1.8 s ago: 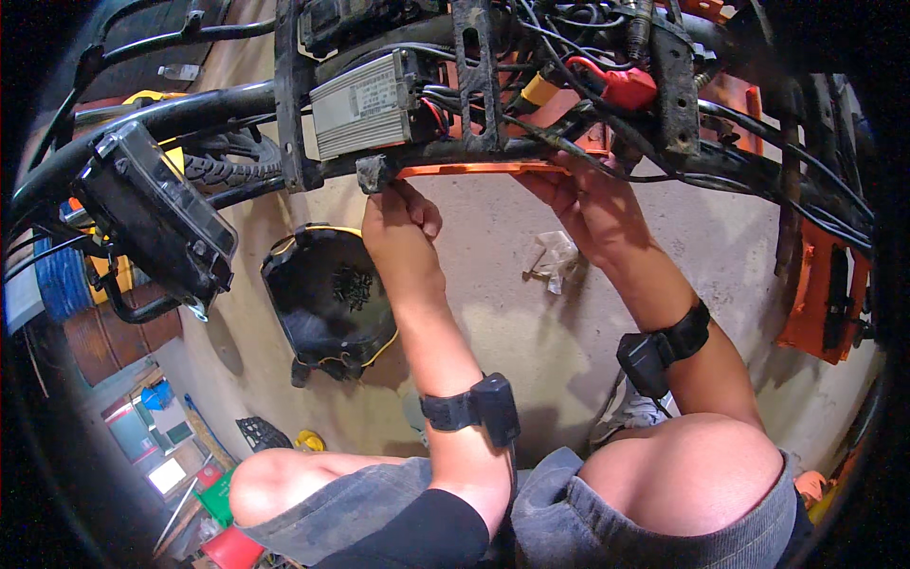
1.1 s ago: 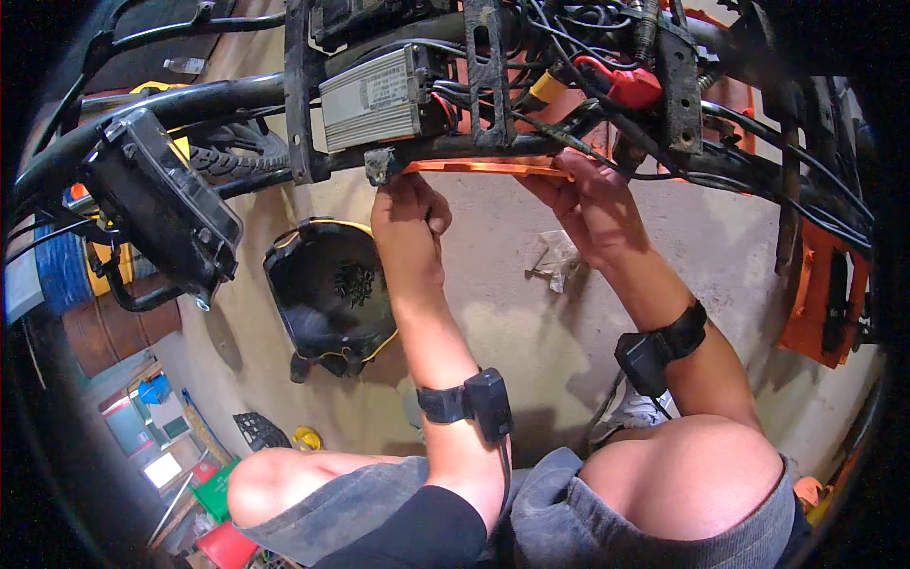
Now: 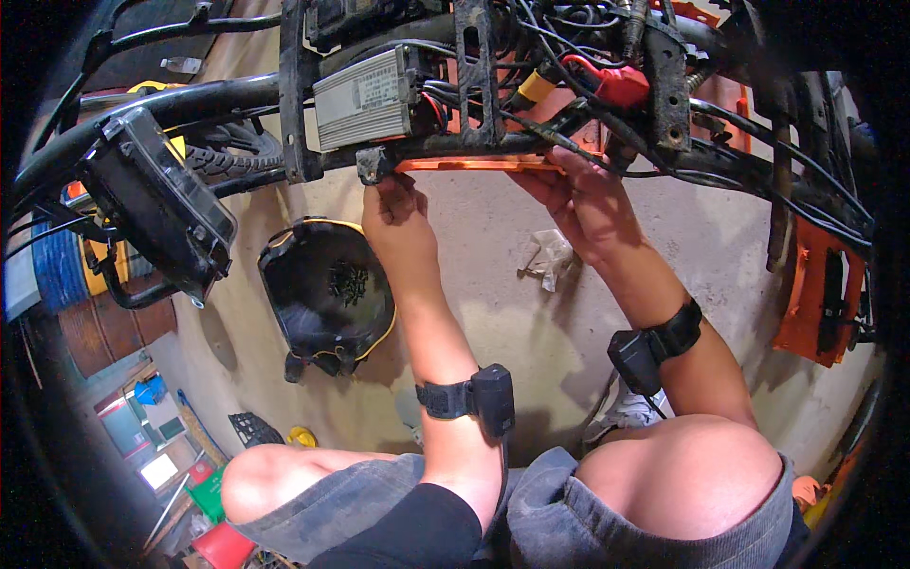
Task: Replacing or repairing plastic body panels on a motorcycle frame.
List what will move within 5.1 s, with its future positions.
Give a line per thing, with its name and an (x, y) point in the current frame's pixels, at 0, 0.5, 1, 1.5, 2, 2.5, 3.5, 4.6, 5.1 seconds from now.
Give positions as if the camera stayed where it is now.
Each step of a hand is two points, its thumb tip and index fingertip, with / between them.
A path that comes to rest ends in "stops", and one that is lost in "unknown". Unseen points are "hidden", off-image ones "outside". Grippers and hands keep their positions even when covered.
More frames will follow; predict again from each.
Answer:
left hand: (395, 178)/(406, 181) (389, 174)/(401, 175) (396, 177)/(404, 176) (382, 174)/(402, 176) (387, 170)/(405, 180) (395, 181)/(393, 179) (375, 175)/(396, 171) (388, 171)/(406, 172) (394, 174)/(412, 176)

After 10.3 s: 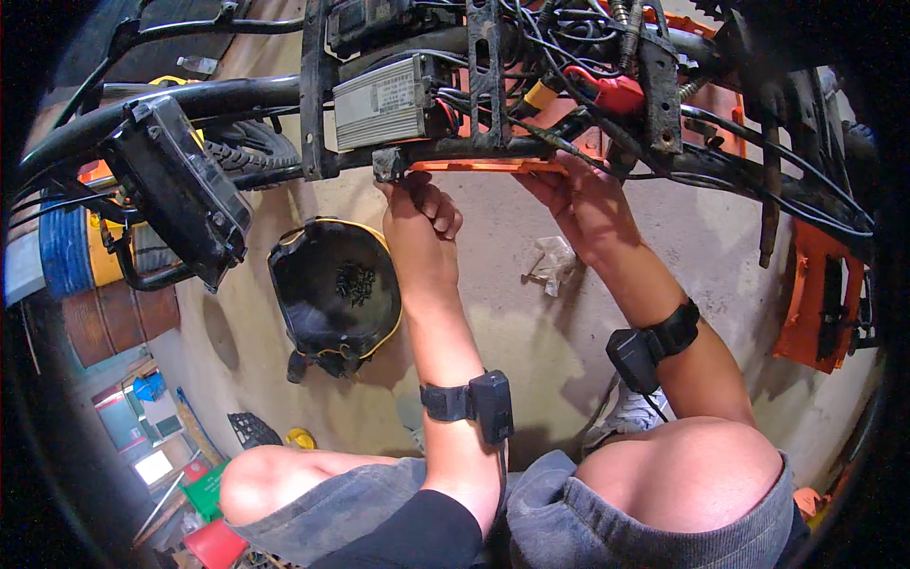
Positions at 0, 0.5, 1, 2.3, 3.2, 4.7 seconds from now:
left hand: (396, 174)/(419, 180) (388, 182)/(409, 188) (414, 198)/(429, 195) (526, 170)/(535, 162) (537, 186)/(532, 181) (542, 174)/(554, 175)
right hand: (556, 147)/(543, 138) (560, 150)/(538, 137) (560, 151)/(532, 138) (564, 141)/(551, 143) (556, 172)/(541, 156) (562, 156)/(546, 150)

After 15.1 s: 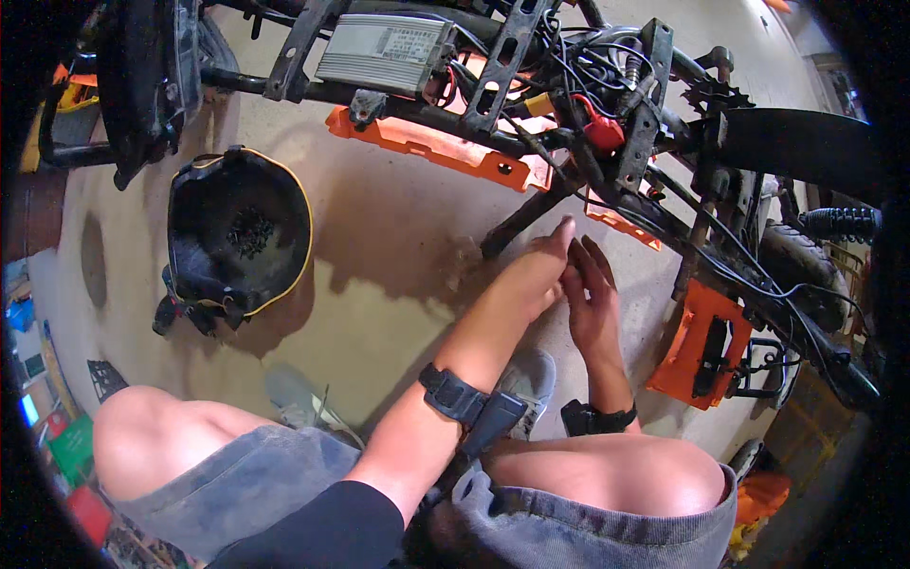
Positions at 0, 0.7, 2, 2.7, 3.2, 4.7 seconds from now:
left hand: (568, 223)/(575, 238) (599, 208)/(611, 213) unknown
right hand: (574, 268)/(578, 247) (622, 260)/(610, 254) (653, 239)/(660, 230) (658, 230)/(657, 223) (663, 237)/(657, 223) (649, 244)/(650, 226)

